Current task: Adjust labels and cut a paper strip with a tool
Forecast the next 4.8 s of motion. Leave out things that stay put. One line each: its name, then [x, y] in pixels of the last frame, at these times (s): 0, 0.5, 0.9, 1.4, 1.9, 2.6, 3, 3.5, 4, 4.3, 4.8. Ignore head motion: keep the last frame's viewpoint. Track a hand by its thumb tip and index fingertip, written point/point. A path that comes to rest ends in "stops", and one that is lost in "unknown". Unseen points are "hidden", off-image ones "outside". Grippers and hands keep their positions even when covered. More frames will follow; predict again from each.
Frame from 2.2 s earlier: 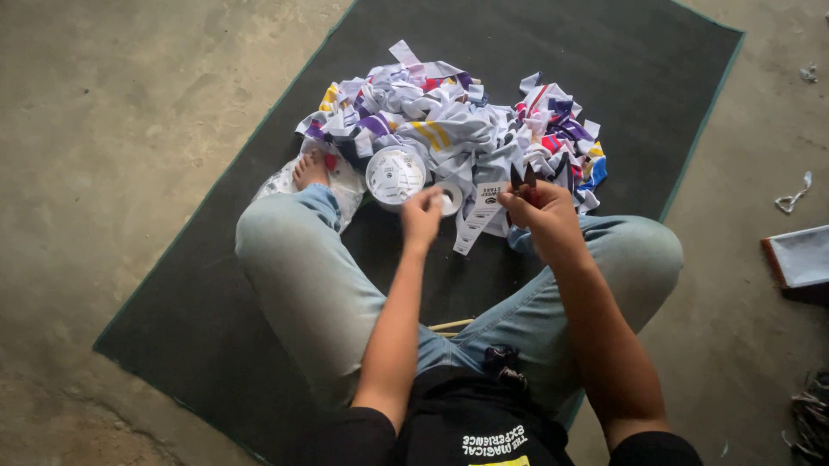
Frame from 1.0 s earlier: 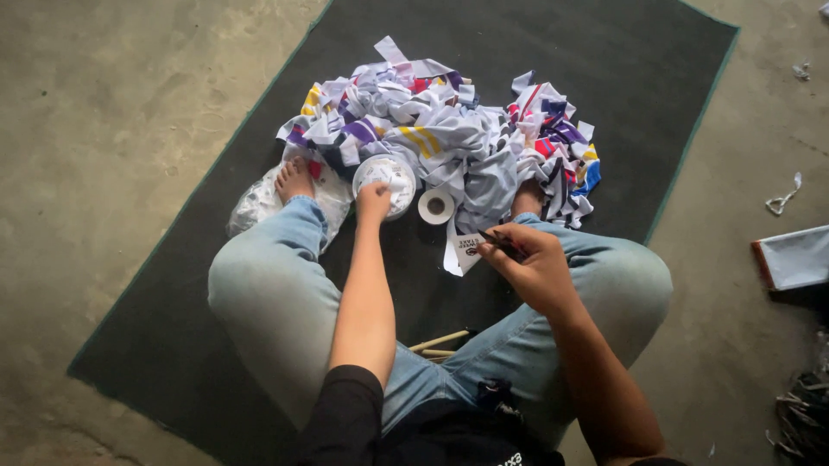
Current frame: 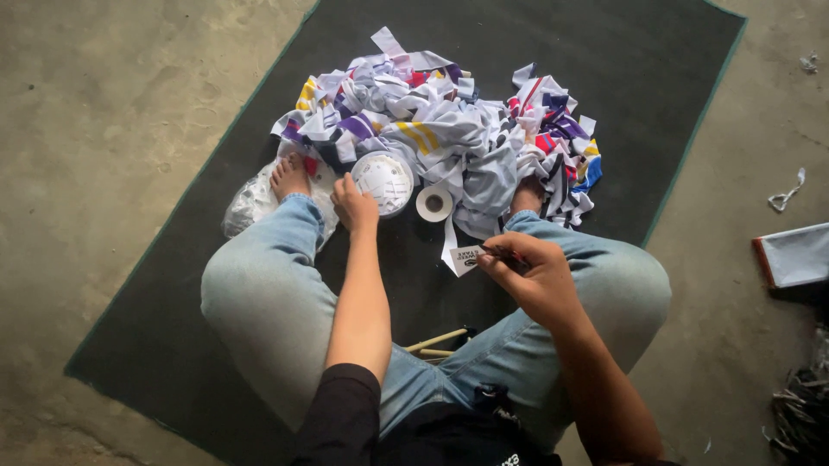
black thread snips: [503, 256] [498, 255] [522, 240] [574, 216] [547, 227] [515, 266] stops
white printed label strip: [459, 256] [459, 256] [479, 241] [511, 250] [475, 261] [480, 262] stops
left hand: [362, 195]/[347, 175] [402, 205]/[391, 195] [470, 193]/[481, 200] [507, 276]/[504, 239] [474, 261]/[481, 246] [486, 280]/[490, 242] stops
right hand: [480, 260]/[473, 256] [479, 260]/[473, 254] [502, 246]/[504, 247] [532, 224]/[538, 233] [570, 225]/[525, 235] [502, 263]/[488, 253] [503, 263]/[488, 251] [506, 262]/[489, 252] [503, 261]/[489, 253] [504, 260]/[491, 253] [502, 261]/[492, 261]

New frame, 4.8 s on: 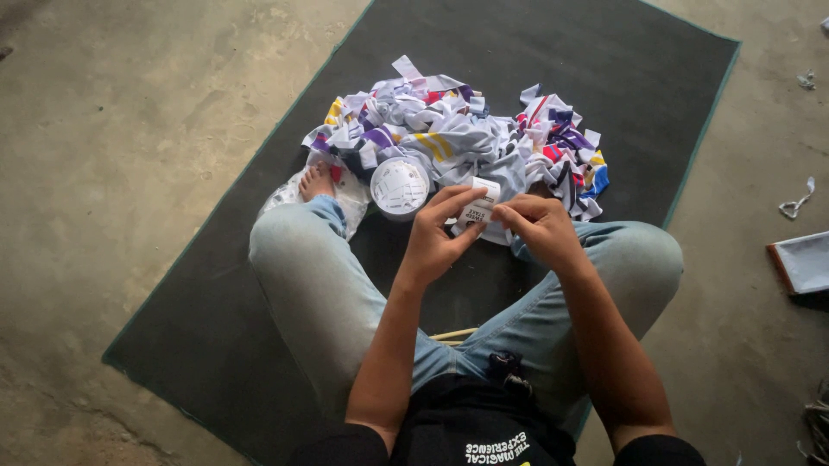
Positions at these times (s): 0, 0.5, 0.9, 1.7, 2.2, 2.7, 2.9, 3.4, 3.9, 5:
black thread snips: [503, 215] [503, 213] [502, 212] [493, 208] [500, 212] [493, 208] [500, 210] [493, 208] [497, 204] [521, 222]
white printed label strip: [478, 207] [478, 209] [478, 210] [476, 209] [482, 210] [476, 209] [480, 209] [476, 210] [473, 213] [480, 224]
cut white labels: hidden hidden hidden hidden hidden hidden hidden hidden [475, 180] [397, 141]
left hand: [484, 224]/[485, 185] [486, 225]/[487, 186] [486, 226]/[489, 187] [483, 225]/[480, 183] [489, 230]/[489, 186] [482, 226]/[480, 182] [488, 232]/[486, 186] [485, 227]/[481, 184] [481, 222]/[476, 178] [401, 145]/[396, 136]

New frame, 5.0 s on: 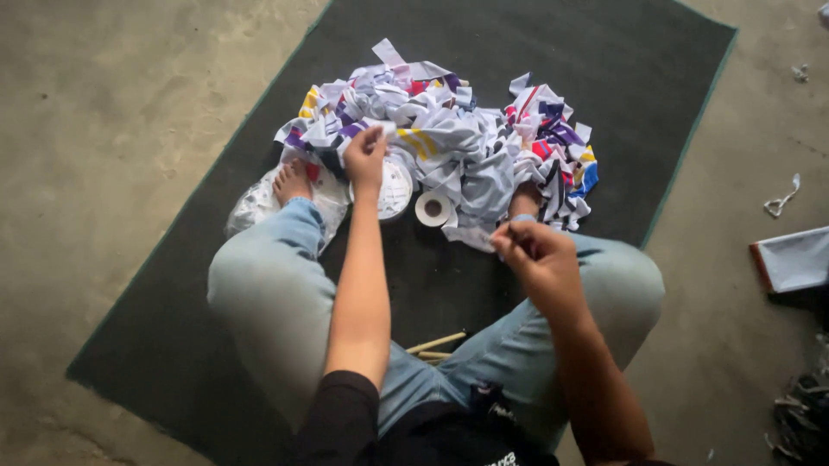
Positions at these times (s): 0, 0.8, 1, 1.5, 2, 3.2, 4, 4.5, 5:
black thread snips: [516, 236] [516, 237] [511, 228] [543, 206] [621, 202] [577, 199] [512, 250] stops
white printed label strip: [471, 237] [467, 225] [463, 226] [495, 228] [529, 241] [514, 249] [462, 254] [478, 266] [482, 264]
cut white labels: [381, 132] [379, 180] hidden hidden hidden hidden hidden hidden hidden
left hand: [385, 136]/[380, 127] [382, 185]/[374, 177] [434, 170]/[443, 157] [498, 250]/[495, 213] [495, 269]/[496, 226] [501, 275]/[505, 262] [469, 255]/[471, 228] [483, 271]/[494, 235] [483, 275]/[495, 236]
right hand: [490, 239]/[492, 235] [491, 232]/[485, 227] [491, 222]/[488, 216] [514, 212]/[515, 212] [587, 199]/[583, 203] [546, 211]/[545, 210] [513, 246]/[496, 238] [505, 250]/[488, 240] [505, 255]/[489, 244]

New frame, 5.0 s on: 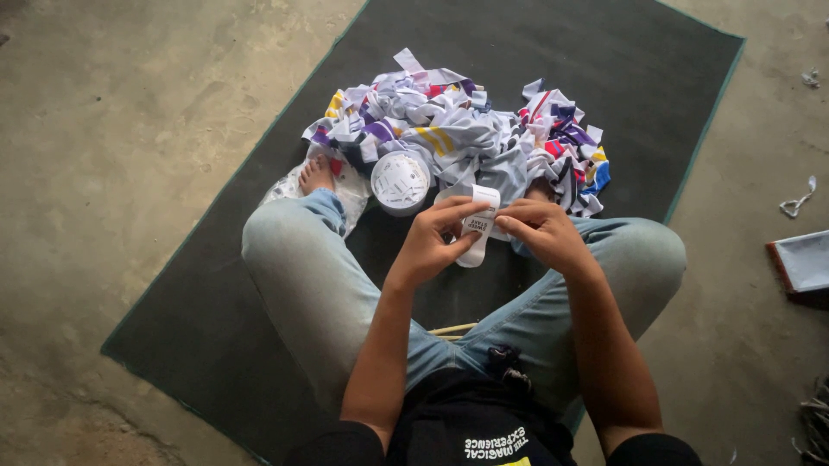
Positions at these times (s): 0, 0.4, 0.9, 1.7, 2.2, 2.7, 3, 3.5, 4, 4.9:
black thread snips: [503, 217] [501, 218] [500, 218] [512, 206] [538, 203] [549, 229] [545, 227] [544, 213] [580, 172] [580, 172]
white printed label strip: [478, 228] [477, 229] [477, 230] [473, 229] [480, 226] [489, 232] [488, 221] [488, 218] [521, 194] [524, 227]
cut white labels: hidden hidden hidden [474, 182] [437, 151] [387, 181] [398, 195] [405, 178] hidden hidden
left hand: [479, 237]/[488, 199] [482, 238]/[490, 199] [482, 239]/[490, 199] [481, 231]/[473, 185] [428, 152]/[424, 145] [397, 190]/[377, 180] [404, 202]/[389, 197] [452, 186]/[445, 186] [514, 219]/[515, 184] [518, 248]/[526, 244]
right hand: [499, 220]/[485, 213] [497, 220]/[486, 213] [495, 219]/[488, 212] [491, 214]/[487, 215] [504, 210]/[506, 211] [517, 230]/[517, 228] [514, 228]/[510, 228] [511, 213]/[510, 212] [543, 181]/[542, 184] [551, 186]/[548, 186]

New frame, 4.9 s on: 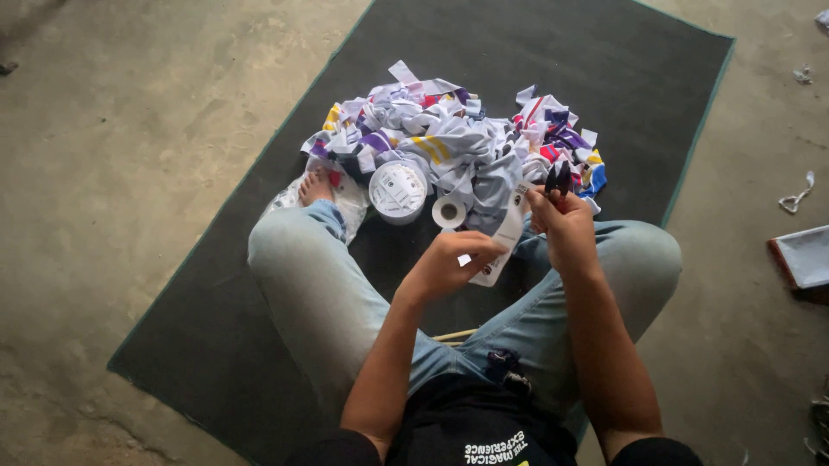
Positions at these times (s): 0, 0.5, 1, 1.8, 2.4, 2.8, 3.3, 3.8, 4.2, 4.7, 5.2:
black thread snips: [558, 180] [508, 224] [502, 222] [493, 228] stops
white printed label strip: [505, 236] [461, 228] [462, 232] [473, 239] [473, 242] [472, 243] [471, 240] [472, 241] [472, 243] [475, 243] [468, 238]
left hand: [499, 257]/[506, 253] [465, 234]/[463, 201] [463, 240]/[466, 205] [471, 247]/[479, 213] [470, 252]/[477, 217] [468, 253]/[477, 219] [467, 251]/[476, 214] [468, 252]/[476, 216] [472, 253]/[480, 215] [472, 253]/[481, 217] [466, 248]/[473, 209]
right hand: [530, 195]/[528, 194] [495, 222]/[502, 228] [503, 210]/[500, 234] [493, 221]/[496, 239] [493, 219]/[498, 244] [491, 220]/[497, 244] [493, 222]/[495, 243] [493, 223]/[500, 244] [491, 225]/[499, 244] [492, 222]/[499, 244] [496, 216]/[498, 238]

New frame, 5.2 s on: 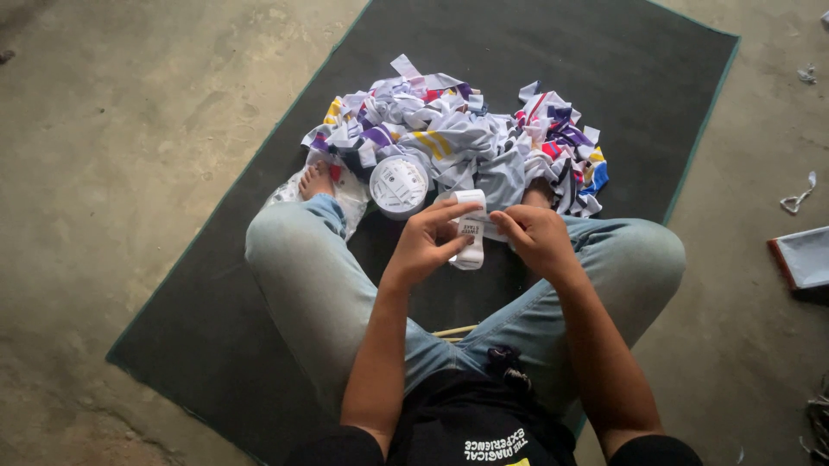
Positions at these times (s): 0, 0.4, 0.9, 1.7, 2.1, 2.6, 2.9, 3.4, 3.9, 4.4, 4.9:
black thread snips: [490, 220] [492, 224] [494, 218] [537, 197] [536, 212] [542, 197] [544, 193] [529, 128] [602, 40] [713, 45] [736, 46]
white printed label strip: [469, 233] [476, 239] [468, 235] [487, 228] [486, 224] [490, 195] [492, 198] [489, 165] [529, 108] [576, 75] [587, 79]
cut white labels: [469, 199] [479, 205] [468, 198] [436, 226] [400, 159] [395, 174] [400, 164] hidden hidden hidden hidden
left hand: [467, 242]/[474, 203] [472, 249]/[480, 211] [471, 241]/[475, 199] [434, 223]/[439, 219] [400, 164]/[405, 152] [392, 181]/[390, 169] [400, 170]/[392, 158] [462, 54]/[462, 25] [512, 153]/[506, 153] [514, 106]/[514, 102] [478, 152]/[481, 134]
right hand: [498, 211]/[499, 233] [492, 214]/[497, 237] [501, 206]/[498, 232] [502, 201]/[508, 206] [504, 209]/[506, 212] [512, 189]/[512, 194] [513, 183]/[514, 186] [492, 126]/[496, 122] [556, 46]/[558, 50] [669, 36]/[664, 49] [694, 42]/[690, 54]

